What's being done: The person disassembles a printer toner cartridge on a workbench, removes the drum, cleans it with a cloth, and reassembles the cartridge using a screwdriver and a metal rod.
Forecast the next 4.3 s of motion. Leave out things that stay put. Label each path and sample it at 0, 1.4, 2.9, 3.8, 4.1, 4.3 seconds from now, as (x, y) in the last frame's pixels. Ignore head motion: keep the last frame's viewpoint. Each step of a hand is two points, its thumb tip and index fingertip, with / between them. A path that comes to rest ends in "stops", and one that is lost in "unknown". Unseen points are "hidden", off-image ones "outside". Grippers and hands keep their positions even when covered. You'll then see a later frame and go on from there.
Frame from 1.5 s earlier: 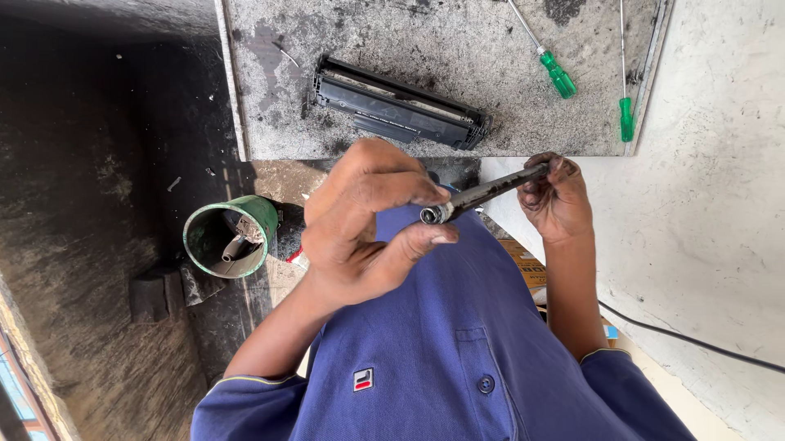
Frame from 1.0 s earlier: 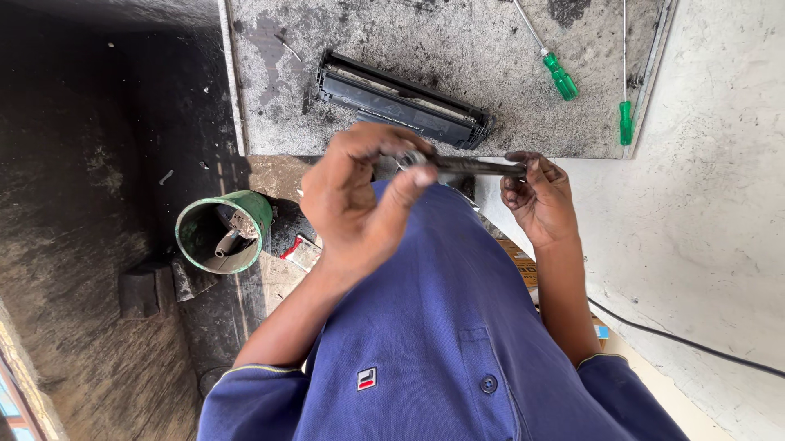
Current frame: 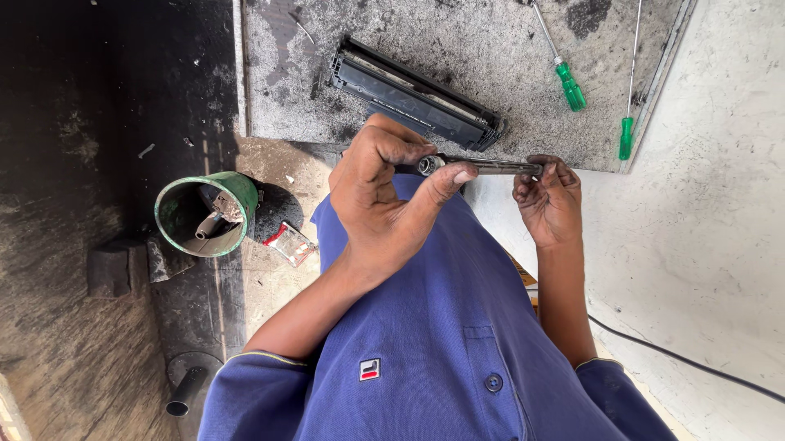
dark magnetic roller with end fittings: (481, 167) (523, 207) (427, 101) stops
left hand: (466, 174)/(420, 160) (531, 279)/(506, 233) (357, 85)/(333, 46) stops
right hand: (554, 167)/(536, 163) (544, 177)/(533, 168) (511, 132)/(508, 130) (504, 134)/(501, 123) stops

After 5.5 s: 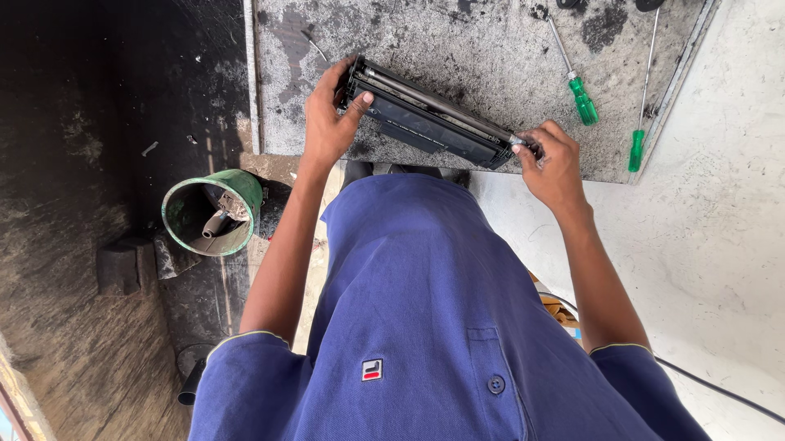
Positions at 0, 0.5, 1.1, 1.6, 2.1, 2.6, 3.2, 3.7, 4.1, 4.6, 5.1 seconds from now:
black toner cartridge: (428, 118) (429, 117) (429, 114) (430, 116) (427, 117) (427, 117) (426, 119) (429, 124) (407, 117) stops
dark magnetic roller with end fittings: (442, 107) (440, 110) (440, 107) (439, 107) (436, 106) (433, 105) (432, 105) (443, 119) (403, 99) stops
left hand: (373, 96)/(354, 59) (373, 95)/(354, 57) (372, 96)/(353, 57) (371, 96)/(354, 57) (371, 96)/(355, 59) (371, 96)/(354, 57) (371, 96)/(354, 58) (451, 123)/(453, 96) (483, 151)/(483, 128) (474, 154)/(474, 128) (469, 154)/(469, 133)
right hand: (515, 149)/(518, 135) (512, 156)/(518, 146) (512, 156)/(519, 145) (511, 153)/(520, 142) (507, 150)/(510, 140) (501, 147)/(511, 132) (498, 150)/(515, 126) (479, 171)/(506, 144) (471, 182)/(486, 137) (472, 176)/(481, 141) (474, 170)/(477, 145)

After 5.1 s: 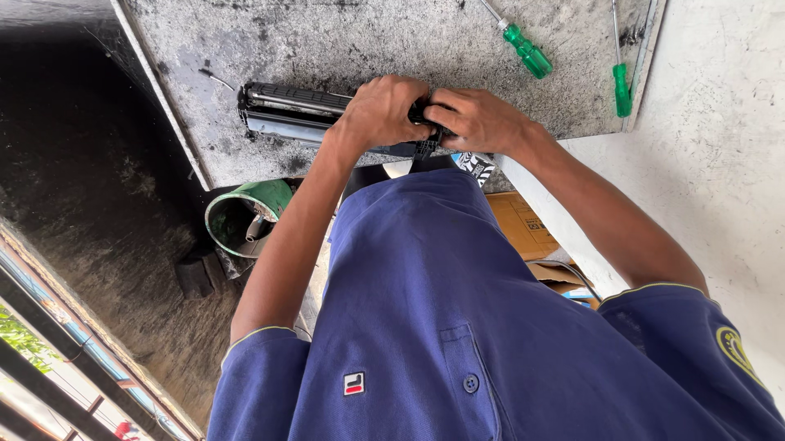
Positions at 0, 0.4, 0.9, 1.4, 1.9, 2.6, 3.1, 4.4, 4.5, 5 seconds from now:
black toner cartridge: (336, 119) (332, 120) (336, 120) (333, 121) (334, 124) (335, 124) (336, 136) (354, 151) (354, 153) (369, 123)
dark magnetic roller with end fittings: (329, 107) (327, 107) (332, 108) (329, 111) (331, 115) (331, 111) (323, 116) (311, 140) (318, 139) (354, 132)
left hand: (420, 132)/(414, 108) (431, 135)/(417, 105) (428, 133)/(421, 103) (429, 139)/(420, 103) (423, 133)/(424, 107) (428, 122)/(437, 105) (429, 119)/(438, 105) (437, 109)/(439, 95) (435, 104)/(439, 95) (296, 56)/(296, 55)
right hand: (442, 140)/(431, 115) (441, 143)/(435, 116) (440, 148)/(432, 117) (437, 146)/(433, 115) (437, 149)/(431, 117) (447, 142)/(453, 128) (415, 147)/(437, 122) (382, 192)/(376, 189) (376, 179)/(375, 176) (393, 91)/(395, 87)

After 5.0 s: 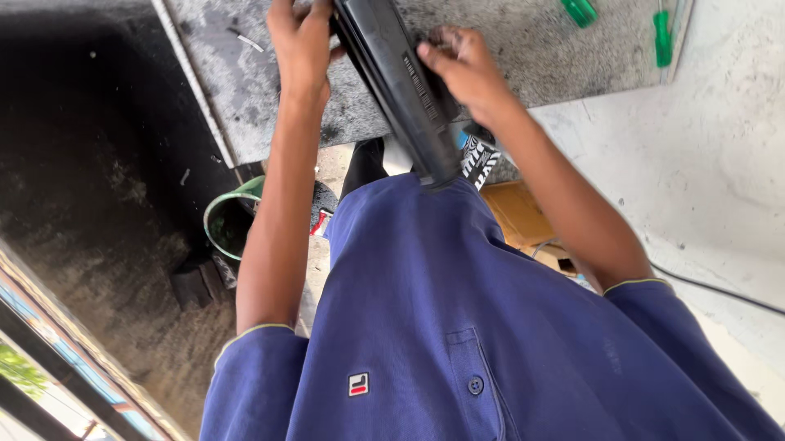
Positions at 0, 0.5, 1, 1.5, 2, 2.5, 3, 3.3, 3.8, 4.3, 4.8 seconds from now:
black toner cartridge: (395, 83) (408, 73) (404, 66) (416, 71) (418, 70) (414, 68) (420, 71) (419, 70) (415, 67) (412, 73) (408, 81)
dark magnetic roller with end fittings: (376, 96) (409, 92) (449, 78) (449, 88) (451, 88) (447, 86) (451, 88) (452, 88) (444, 88) (441, 92) (455, 96)
left hand: (325, 5)/(324, 5) (314, 93)/(317, 103) (320, 106)/(316, 99) (325, 100)/(322, 102) (328, 99)/(327, 107) (328, 108)/(319, 98) (333, 109)/(326, 104) (336, 108)/(326, 106) (328, 102)/(327, 105) (322, 101)/(323, 105) (323, 104)/(320, 101)
right hand: (421, 49)/(421, 47) (392, 45)/(397, 32) (375, 114)/(364, 87) (359, 97)/(336, 92) (365, 97)/(343, 97) (357, 95)/(325, 96) (372, 102)/(334, 97) (368, 102)/(330, 97) (357, 100)/(331, 94) (356, 97)/(340, 94) (375, 108)/(357, 96)

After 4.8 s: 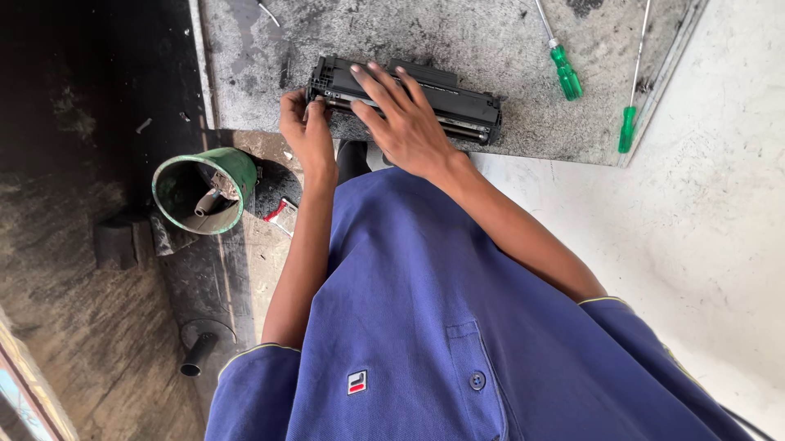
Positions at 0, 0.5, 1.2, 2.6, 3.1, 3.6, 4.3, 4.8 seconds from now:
black toner cartridge: (407, 102) (410, 92) (422, 90) (416, 89) (409, 76) (410, 73) (413, 83) (412, 81)
dark magnetic roller with end fittings: (448, 129) (405, 111) (455, 116) (406, 106) hidden hidden (403, 103) (404, 100)
left hand: (315, 98)/(314, 94) (315, 106)/(314, 84) (321, 106)/(310, 88) (328, 110)/(319, 85) (331, 112)/(320, 82) (331, 109)/(319, 79) (331, 109)/(315, 79) (325, 110)/(308, 80)
right hand: (371, 118)/(358, 103) (514, 139)/(541, 117) (362, 130)/(345, 100) (428, 136)/(419, 73) (433, 128)/(419, 51) (434, 124)/(420, 48) (431, 135)/(428, 71) (430, 134)/(433, 72)

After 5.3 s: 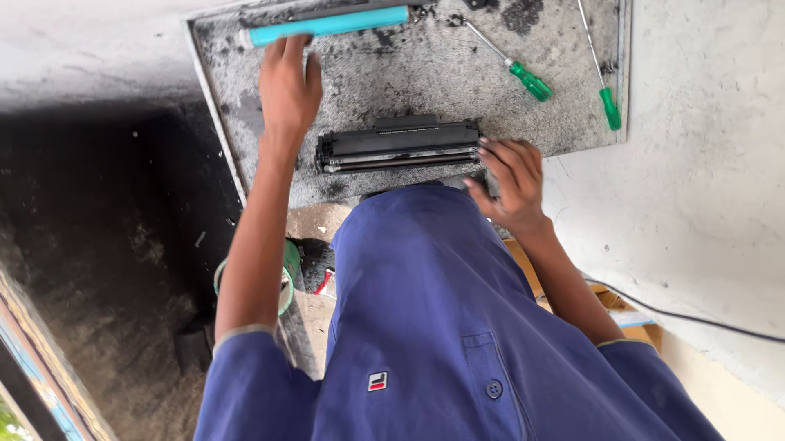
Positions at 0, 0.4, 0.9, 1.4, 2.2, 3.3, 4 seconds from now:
slim grey charge roller: hidden (368, 10) outside outside (427, 181) (414, 189) (454, 215)
dark maroon cloth: hidden hidden hidden hidden (587, 293) (618, 288) (732, 303)
left hand: (309, 56)/(305, 38) (340, 20)/(334, 3) outside (367, 4)/outside (419, 212)/(413, 205) (408, 224)/(404, 221) (441, 242)/(433, 236)
right hand: (463, 176)/(481, 151) (536, 244)/(548, 236) (514, 302)/(522, 296) (524, 321)/(526, 319) (594, 289)/(592, 285) (622, 274)/(621, 270) (750, 309)/(748, 306)

